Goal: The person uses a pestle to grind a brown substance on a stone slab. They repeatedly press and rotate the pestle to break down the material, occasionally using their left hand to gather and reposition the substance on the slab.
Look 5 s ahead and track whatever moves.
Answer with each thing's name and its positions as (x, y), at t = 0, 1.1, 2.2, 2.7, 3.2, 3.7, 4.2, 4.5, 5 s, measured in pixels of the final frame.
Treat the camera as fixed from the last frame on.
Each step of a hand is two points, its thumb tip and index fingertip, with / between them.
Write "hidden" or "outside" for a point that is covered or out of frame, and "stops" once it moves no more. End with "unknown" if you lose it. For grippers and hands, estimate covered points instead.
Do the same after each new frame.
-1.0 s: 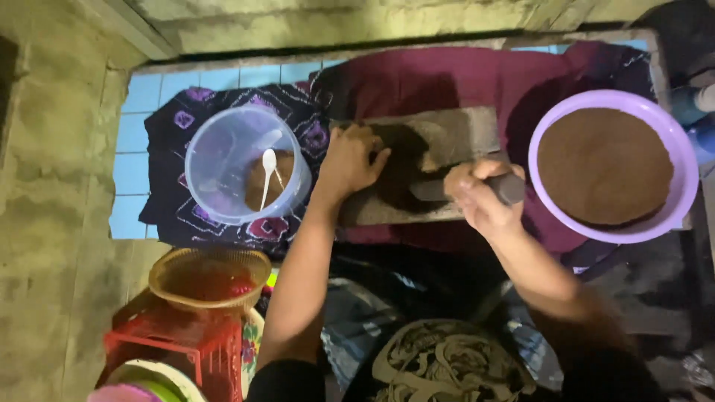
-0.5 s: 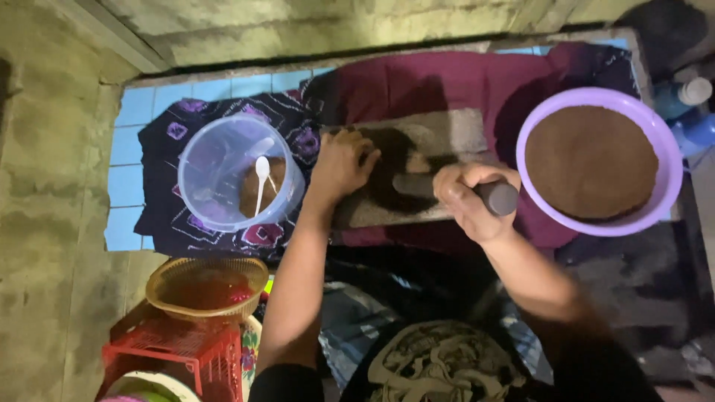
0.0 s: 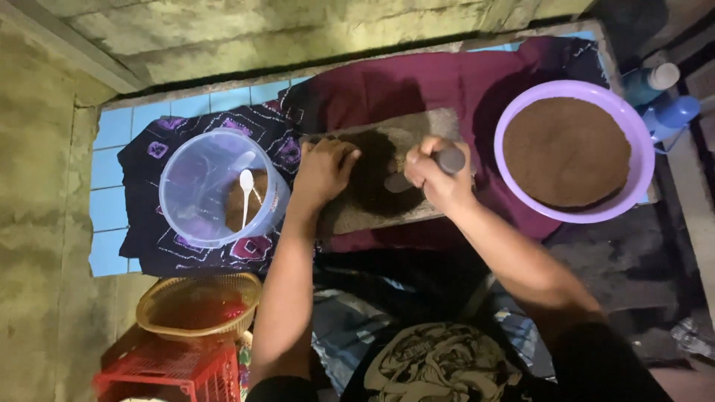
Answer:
dark grey-brown pestle: (428, 170) (439, 167) (419, 164) (440, 169) (427, 167) (433, 175) (418, 168) (408, 170) (435, 172)
left hand: (360, 151)/(356, 154) (360, 148)/(360, 148) (343, 141)/(355, 137) (344, 144)/(356, 139) (343, 145)/(356, 141) (347, 145)/(355, 146) (348, 144)/(358, 141) stops
right hand: (412, 158)/(430, 175) (427, 150)/(444, 163) (406, 147)/(422, 164) (419, 158)/(438, 175) (415, 153)/(430, 161) (420, 163)/(435, 172) (401, 158)/(418, 172) (389, 156)/(407, 174) (422, 154)/(440, 171)

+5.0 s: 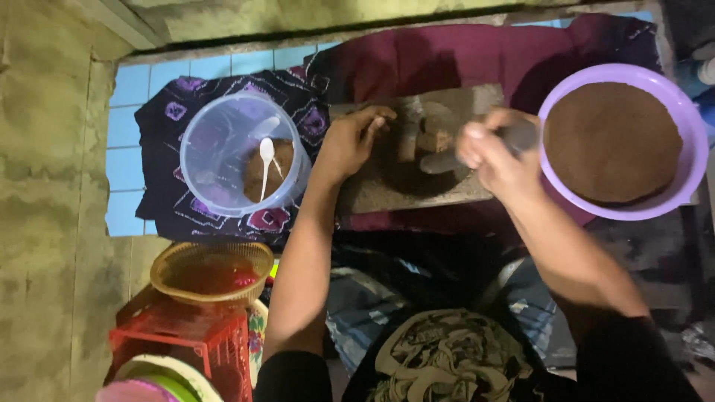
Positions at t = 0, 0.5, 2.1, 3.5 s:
dark grey-brown pestle: (481, 150) (492, 156) (455, 146) (493, 174)
left hand: (381, 116)/(395, 113) (385, 115)/(393, 113) (380, 106)/(396, 99) (398, 138)/(409, 139)
right hand: (469, 129)/(487, 149) (496, 141)/(512, 160) (424, 132)/(442, 161) (480, 164)/(495, 184)

